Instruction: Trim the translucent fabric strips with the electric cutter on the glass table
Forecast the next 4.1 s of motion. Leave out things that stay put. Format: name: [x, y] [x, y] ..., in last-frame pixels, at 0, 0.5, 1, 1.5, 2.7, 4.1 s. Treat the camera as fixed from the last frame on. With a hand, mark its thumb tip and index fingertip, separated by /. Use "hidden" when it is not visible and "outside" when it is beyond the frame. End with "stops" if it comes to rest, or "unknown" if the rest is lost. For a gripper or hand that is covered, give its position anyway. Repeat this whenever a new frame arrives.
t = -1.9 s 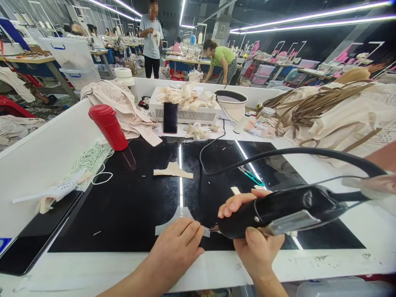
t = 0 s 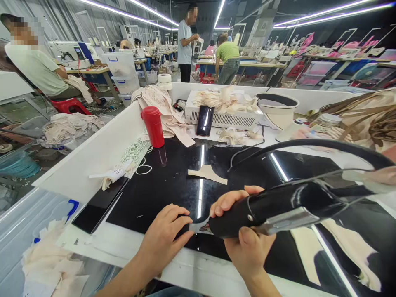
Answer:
black electric cutter: [278, 210] [257, 202] [258, 205] [256, 211] [302, 211] [281, 220]
translucent fabric piece: [197, 228] [197, 228] [193, 228] [193, 230] [214, 232] [207, 234]
left hand: [189, 229]/[193, 224] [190, 230]/[194, 220] [183, 223]/[192, 219] [181, 223]/[192, 220] [201, 244]/[223, 222] [199, 252]/[221, 222]
right hand: [241, 223]/[246, 191] [224, 215]/[232, 185] [223, 214]/[231, 189] [221, 226]/[229, 194] [250, 216]/[266, 190] [241, 223]/[250, 200]

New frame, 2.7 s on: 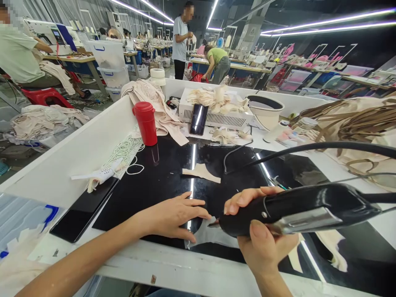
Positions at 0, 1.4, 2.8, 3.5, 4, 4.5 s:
black electric cutter: [300, 210] [280, 220] [310, 207] [277, 193] [277, 197] [277, 210]
translucent fabric piece: [209, 232] [203, 234] [203, 215] [198, 209] [198, 209] [198, 213]
left hand: [196, 244]/[218, 222] [195, 253]/[216, 222] [202, 221]/[210, 206] [199, 245]/[209, 207] [199, 241]/[210, 209] [197, 241]/[211, 210]
right hand: [250, 217]/[264, 190] [242, 224]/[248, 200] [264, 209]/[278, 191] [239, 195]/[253, 178] [241, 201]/[251, 183] [241, 215]/[248, 192]

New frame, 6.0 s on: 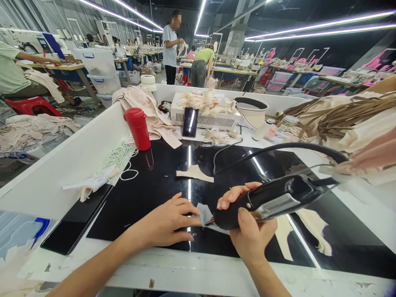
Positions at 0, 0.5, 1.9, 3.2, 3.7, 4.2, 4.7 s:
black electric cutter: [267, 202] [273, 198] [300, 206] [306, 209] [334, 177] stops
translucent fabric piece: [206, 216] [204, 216] [208, 223] [213, 224] [202, 222] [199, 220] [195, 174]
left hand: [193, 242]/[205, 228] [193, 243]/[206, 230] [202, 248]/[210, 231] [204, 248]/[216, 234] [195, 216]/[201, 210] [195, 212]/[196, 215] [192, 169]/[189, 166]
right hand: [237, 205]/[247, 187] [241, 203]/[250, 185] [263, 207]/[272, 189] [265, 206]/[277, 194] [288, 219]/[337, 214] [209, 213]/[205, 214] [205, 174]/[201, 177]

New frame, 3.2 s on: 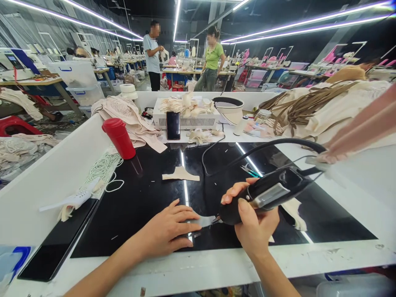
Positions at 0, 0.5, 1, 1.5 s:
black electric cutter: [266, 193] [283, 162] stops
translucent fabric piece: [201, 222] [192, 222] [187, 220] [181, 176]
left hand: [194, 247]/[205, 231] [184, 217]/[190, 210] [183, 213]/[185, 216] [177, 172]/[175, 169]
right hand: [238, 196]/[247, 184] [257, 204]/[292, 193] [195, 212]/[192, 214] [190, 174]/[187, 178]

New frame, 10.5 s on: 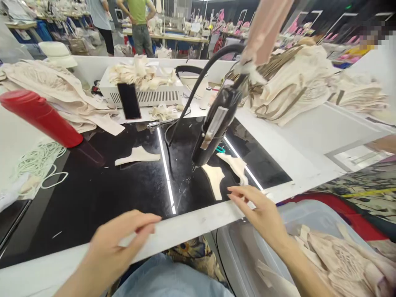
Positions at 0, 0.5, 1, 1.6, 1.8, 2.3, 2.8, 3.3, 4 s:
translucent fabric piece: [213, 178] [213, 178] [213, 178] [218, 176] [229, 150] [230, 198] [164, 219] [144, 219] [145, 223]
right hand: [233, 196]/[230, 191] [220, 191]/[214, 190] [221, 191]/[214, 191] [225, 166]/[222, 171] [241, 141]/[234, 147] [265, 197]/[238, 197] [176, 210]/[171, 198] [160, 217]/[163, 221] [166, 208]/[157, 211]

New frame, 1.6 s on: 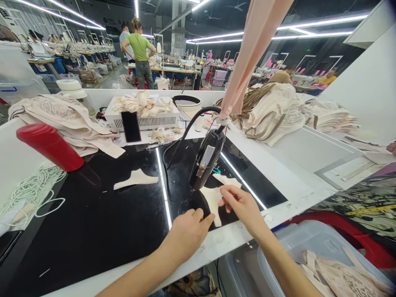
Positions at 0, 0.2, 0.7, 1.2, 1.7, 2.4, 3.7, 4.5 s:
translucent fabric piece: [215, 198] [223, 172] [226, 223] [162, 248] [142, 249] [143, 254] [153, 210] [153, 211]
left hand: [203, 225]/[211, 216] [203, 225]/[211, 217] [199, 221]/[207, 217] [158, 240]/[158, 243] [131, 242]/[129, 247] [137, 249]/[137, 254] [139, 230]/[146, 215] [134, 231]/[143, 217]
right hand: [220, 188]/[218, 193] [233, 165]/[228, 169] [256, 223]/[233, 223] [173, 238]/[169, 224] [157, 247]/[160, 251] [163, 236]/[154, 240] [236, 191]/[231, 191] [233, 182]/[229, 184]

